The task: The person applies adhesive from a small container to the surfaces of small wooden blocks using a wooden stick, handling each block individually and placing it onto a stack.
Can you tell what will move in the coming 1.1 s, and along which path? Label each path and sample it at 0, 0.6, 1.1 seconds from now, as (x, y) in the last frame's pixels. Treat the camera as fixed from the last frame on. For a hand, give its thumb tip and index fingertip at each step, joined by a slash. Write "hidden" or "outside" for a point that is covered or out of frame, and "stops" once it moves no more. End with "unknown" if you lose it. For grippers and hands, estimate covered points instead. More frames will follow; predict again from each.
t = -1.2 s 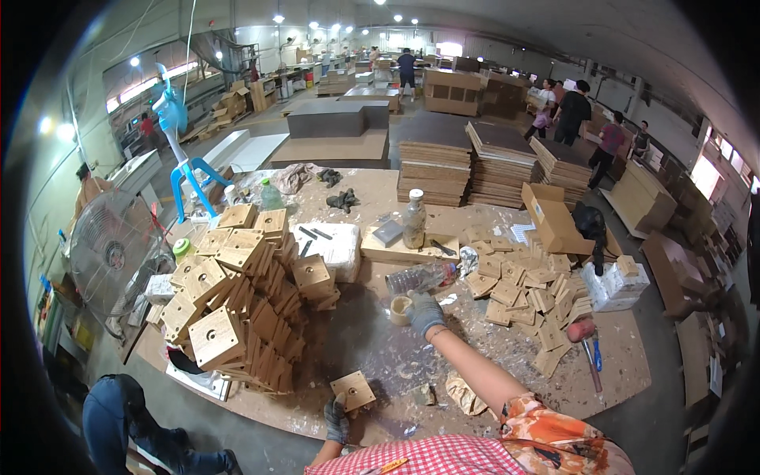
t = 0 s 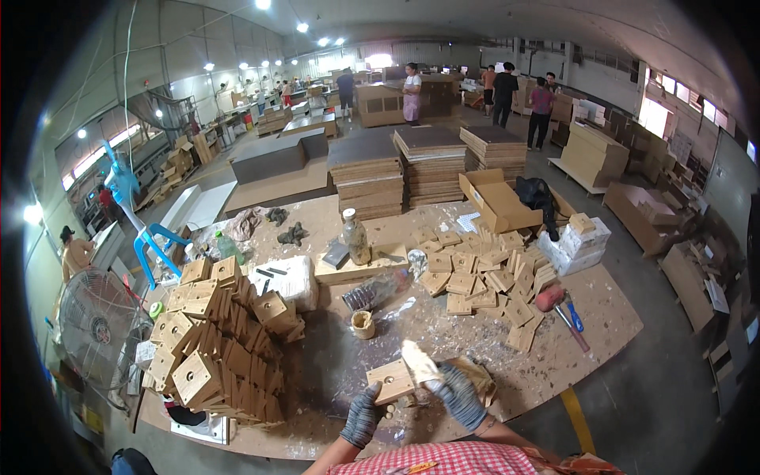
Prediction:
stained cream cloth rag: (425, 365) (415, 363) (434, 346)
right hand: (434, 383)/(431, 374) (424, 391)/(422, 369) (456, 367)/(447, 357)

